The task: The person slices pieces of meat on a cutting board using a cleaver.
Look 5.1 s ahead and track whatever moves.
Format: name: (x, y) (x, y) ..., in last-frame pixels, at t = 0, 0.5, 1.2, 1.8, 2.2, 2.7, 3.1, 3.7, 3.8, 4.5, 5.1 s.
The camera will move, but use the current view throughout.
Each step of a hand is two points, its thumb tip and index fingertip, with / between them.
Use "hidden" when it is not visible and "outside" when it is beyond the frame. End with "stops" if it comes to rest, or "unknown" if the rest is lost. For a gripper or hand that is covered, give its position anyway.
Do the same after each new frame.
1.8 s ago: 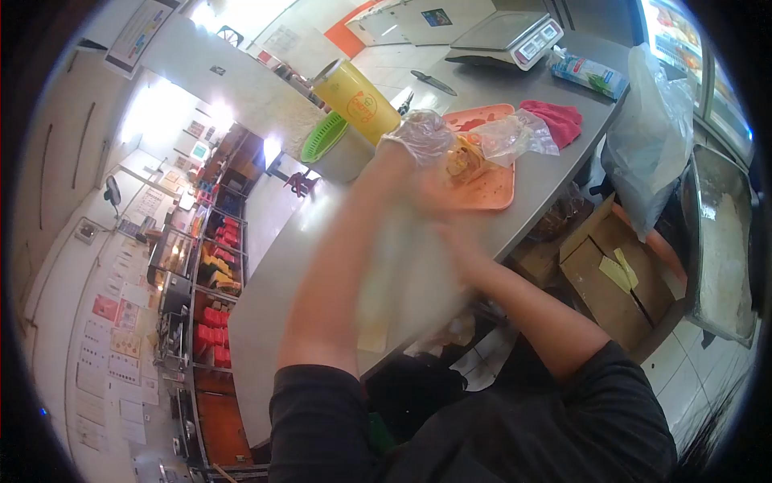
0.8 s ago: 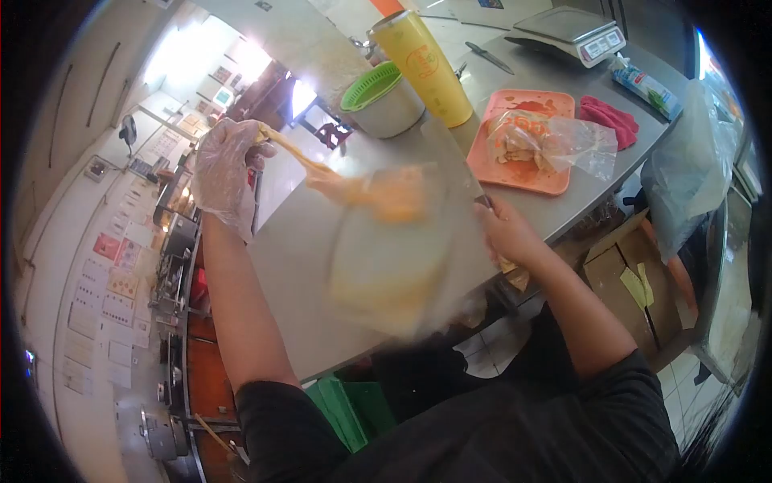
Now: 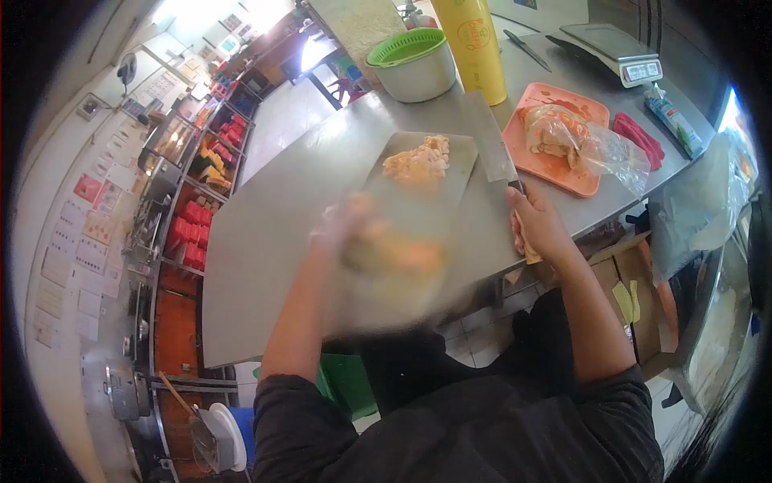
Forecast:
steel cleaver with dark handle: (492, 147) (491, 145) (427, 119) (487, 166) (557, 161) (484, 247) (486, 218) (478, 204) (476, 201) (443, 240) (383, 226)
large piece of raw chicken skin: (398, 250) (355, 166) (386, 224) (407, 259) (420, 257) (364, 202) (364, 179) (331, 184) (347, 181) (399, 275) (391, 269)
pale rectangular cutting board: (404, 227) (404, 227) (404, 227) (423, 246) (450, 247) stops
left hand: (374, 211)/(361, 220) (347, 152)/(351, 153) (372, 241)/(367, 245) (364, 261)/(359, 261) (402, 255)/(397, 246) (349, 174)/(344, 175) (341, 132)/(340, 134) (312, 147)/(313, 149) (331, 150)/(332, 150) (371, 263)/(373, 255) (415, 279)/(407, 275)
right hand: (509, 191)/(506, 201) (509, 189)/(505, 198) (447, 143)/(454, 136) (515, 191)/(520, 178) (580, 228)/(575, 220) (538, 289)/(542, 271) (524, 256)/(533, 243) (520, 240)/(527, 224) (519, 239)/(528, 223) (486, 289)/(492, 271) (436, 262)/(439, 257)

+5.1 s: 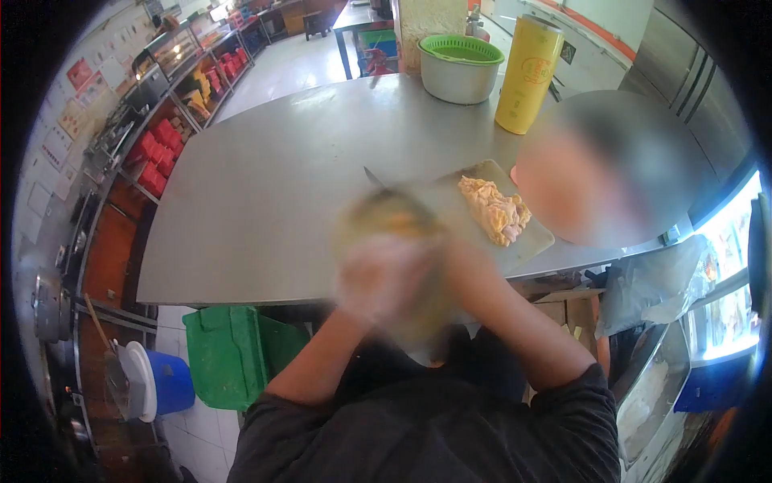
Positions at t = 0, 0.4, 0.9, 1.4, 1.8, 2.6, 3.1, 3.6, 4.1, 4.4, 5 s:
steel cleaver with dark handle: (398, 203) (445, 213) (411, 203) (423, 207) (422, 224) (491, 226) (508, 213) (522, 217) (521, 205) (532, 211) (508, 224)
large piece of raw chicken skin: (396, 248) (403, 259) (397, 254) (403, 259) (392, 263) (417, 257) (457, 222) (463, 242) (450, 171) (452, 182) (403, 256)
left hand: (418, 265)/(409, 259) (403, 275)/(402, 246) (401, 276)/(407, 257) (389, 278)/(392, 260) (383, 282)/(384, 264) (394, 234)/(405, 218) (439, 213)/(434, 205) (458, 236)/(444, 223) (442, 145)/(436, 135) (433, 193)/(423, 167) (384, 257)/(392, 251)
right hand: (440, 254)/(443, 250) (470, 267)/(481, 265) (435, 252)/(441, 247) (452, 252)/(455, 245) (445, 286)/(451, 278) (515, 276)/(527, 275) (528, 276)/(534, 274) (540, 282)/(544, 280) (541, 279)/(541, 270) (548, 283)/(548, 274) (531, 289)/(537, 287)

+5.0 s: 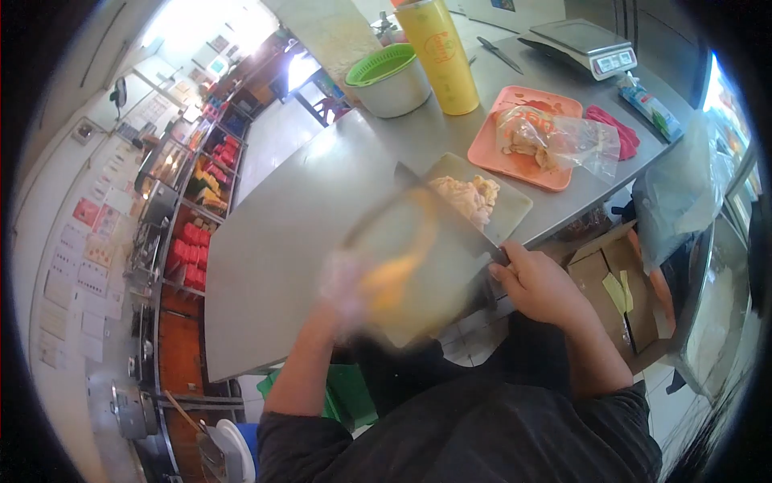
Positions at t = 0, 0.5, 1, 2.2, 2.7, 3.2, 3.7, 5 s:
steel cleaver with dark handle: (449, 215) (457, 196) (437, 235) (403, 240) (367, 230) (448, 229) (447, 205) (408, 250)
large piece of raw chicken skin: (388, 278) (370, 188) (375, 291) (393, 268) (394, 265) (395, 261) (384, 226) (402, 270)
left hand: (370, 285)/(378, 277) (355, 200)/(365, 174) (365, 273)/(371, 271) (397, 275)/(391, 265) (389, 278)/(393, 268) (386, 272)/(389, 259) (368, 226)/(370, 201) (388, 256)/(382, 254)
right hand: (498, 268)/(510, 262) (501, 255)/(511, 244) (487, 278)/(499, 266) (453, 279)/(464, 272) (411, 255)/(414, 249) (492, 275)/(506, 265) (490, 265)/(503, 253) (444, 293)/(457, 288)

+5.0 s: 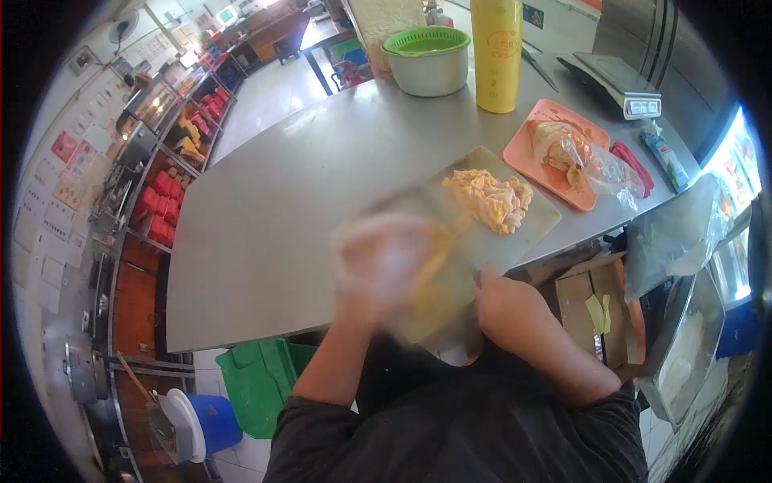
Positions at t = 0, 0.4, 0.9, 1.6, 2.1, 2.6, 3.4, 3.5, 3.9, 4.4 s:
steel cleaver with dark handle: (446, 239) (408, 205) (449, 249) (467, 230) (496, 213) (489, 237) (489, 213) (500, 205) (497, 213) (495, 223)
large piece of raw chicken skin: (431, 260) (428, 264) (425, 269) (424, 267) (419, 253) (451, 257) (421, 246) (425, 226) (454, 249) (458, 271)
left hand: (419, 242)/(409, 238) (418, 247)/(410, 245) (412, 240)/(402, 239) (413, 251)/(405, 251) (398, 229)/(404, 218) (434, 255)/(415, 240) (393, 233)/(396, 221) (410, 226)/(414, 208) (436, 245)/(439, 220) (433, 273)/(437, 257)
right hand: (479, 292)/(492, 288) (447, 254)/(453, 248) (487, 298)/(490, 291) (504, 276)/(517, 271) (531, 271)/(543, 267) (532, 286)/(541, 275) (535, 274)/(544, 264) (538, 272)/(548, 262) (539, 275)/(547, 265) (534, 279)/(543, 270)

